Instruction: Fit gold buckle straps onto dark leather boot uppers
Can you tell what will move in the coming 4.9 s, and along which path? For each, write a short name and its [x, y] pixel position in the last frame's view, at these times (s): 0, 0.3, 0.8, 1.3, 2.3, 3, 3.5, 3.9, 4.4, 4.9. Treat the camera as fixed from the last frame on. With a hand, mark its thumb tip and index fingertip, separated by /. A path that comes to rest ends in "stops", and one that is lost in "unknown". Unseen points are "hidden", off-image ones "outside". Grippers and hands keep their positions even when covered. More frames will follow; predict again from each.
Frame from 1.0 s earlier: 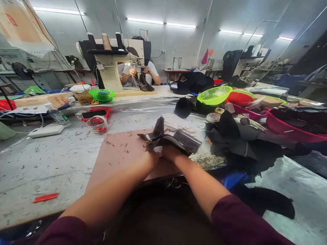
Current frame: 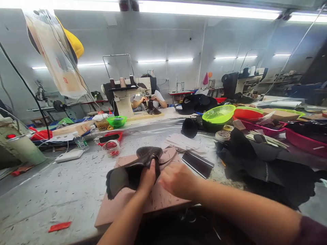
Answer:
dark leather boot upper with gold buckle strap: [136, 170] [151, 161] [150, 164] [154, 182] [167, 184] [166, 191] [170, 188] [173, 190] [154, 197] [151, 191]
left hand: [150, 162]/[156, 164] [151, 167]/[153, 159] [152, 171]/[155, 162] [152, 192]/[156, 179] [142, 187]/[143, 182] [147, 173]/[162, 182] [171, 180]/[167, 174] [171, 176]/[170, 178] [154, 176]/[157, 177] [147, 176]/[149, 170]
right hand: [161, 182]/[160, 180] [168, 170]/[165, 150] [165, 176]/[158, 162] [192, 158]/[189, 156] [180, 156]/[181, 159] [164, 183]/[162, 188] [174, 173]/[174, 177] [176, 175]/[168, 172] [145, 181]/[148, 181] [160, 186]/[161, 189]

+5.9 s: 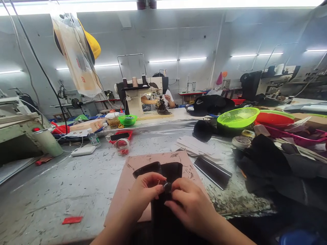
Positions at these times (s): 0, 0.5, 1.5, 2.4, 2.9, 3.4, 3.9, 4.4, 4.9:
left hand: [167, 187]/[166, 182] [167, 196]/[168, 193] [167, 198]/[172, 194] [170, 204]/[172, 199] [166, 197]/[170, 190] [171, 203]/[172, 193] [168, 201]/[169, 191] [169, 193]/[167, 189] [168, 192]/[168, 187]
right hand: [170, 200]/[172, 205] [176, 197]/[180, 188] [180, 191]/[174, 193] [177, 192]/[179, 187] [176, 189]/[175, 188] [175, 191]/[178, 196] [175, 197]/[177, 195] [181, 188]/[174, 189] [180, 191]/[174, 190]

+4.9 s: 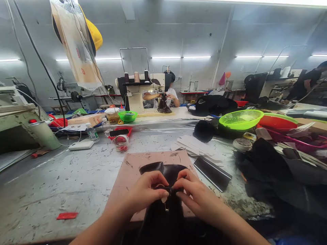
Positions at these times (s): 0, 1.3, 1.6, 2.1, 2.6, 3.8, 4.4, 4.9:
left hand: [168, 193]/[168, 188] [167, 197]/[168, 191] [167, 195]/[169, 192] [168, 195]/[168, 187] [170, 195]/[170, 191] [165, 181]/[169, 190] [163, 187]/[168, 189] [166, 200]/[166, 193]
right hand: [180, 192]/[174, 191] [173, 201]/[173, 197] [174, 197]/[173, 192] [175, 195]/[171, 189] [173, 188]/[172, 189] [174, 181]/[176, 186] [173, 180]/[177, 184] [173, 177]/[177, 184]

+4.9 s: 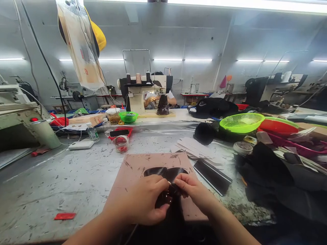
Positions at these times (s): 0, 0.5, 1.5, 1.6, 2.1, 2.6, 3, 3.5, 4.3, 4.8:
dark leather boot upper with gold buckle strap: [169, 206] [168, 209] [165, 210] [162, 210] [162, 208] [165, 207] [168, 206] [169, 208] [175, 220] [178, 219]
left hand: [165, 203]/[165, 196] [159, 195]/[164, 200] [162, 190]/[165, 188] [161, 188]/[165, 189] [164, 187]/[165, 191] [158, 188]/[160, 190] [165, 194]/[168, 185] [164, 200]/[168, 189] [174, 210]/[176, 199] [175, 212]/[175, 198]
right hand: [173, 179]/[177, 187] [176, 189]/[172, 190] [169, 189]/[166, 191] [169, 188]/[168, 192] [173, 188]/[166, 181] [176, 187]/[174, 188] [172, 186]/[173, 190] [177, 194]/[179, 195] [179, 197]/[180, 197] [182, 203]/[178, 196]

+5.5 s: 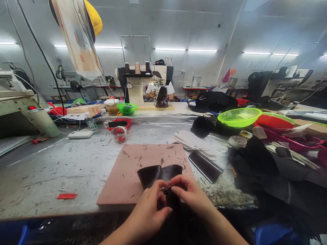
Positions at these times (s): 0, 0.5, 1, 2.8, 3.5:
dark leather boot upper with gold buckle strap: [169, 202] [165, 199] [163, 200] [164, 168] [168, 163]
left hand: [166, 208]/[167, 187] [163, 217]/[170, 204] [157, 203]/[162, 198] [166, 173]/[170, 166] [161, 179]/[173, 161]
right hand: [170, 192]/[168, 186] [168, 197]/[170, 184] [170, 187]/[173, 191] [174, 168]/[171, 163] [194, 158]/[192, 156]

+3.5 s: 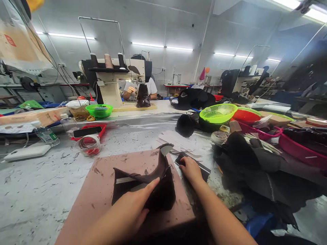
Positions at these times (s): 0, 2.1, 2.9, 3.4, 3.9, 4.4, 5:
dark leather boot upper with gold buckle strap: [152, 184] [136, 195] [139, 206] [140, 207] [138, 214] [139, 212] [139, 207]
black zipper strip: [194, 167] hidden [114, 233] [123, 226] [124, 229] [124, 236] [134, 228]
right hand: [181, 165]/[180, 163] outside [122, 230]/[124, 238] [127, 227]/[132, 231] [133, 226]/[136, 231] [134, 227]/[135, 234] [143, 221]/[144, 228]

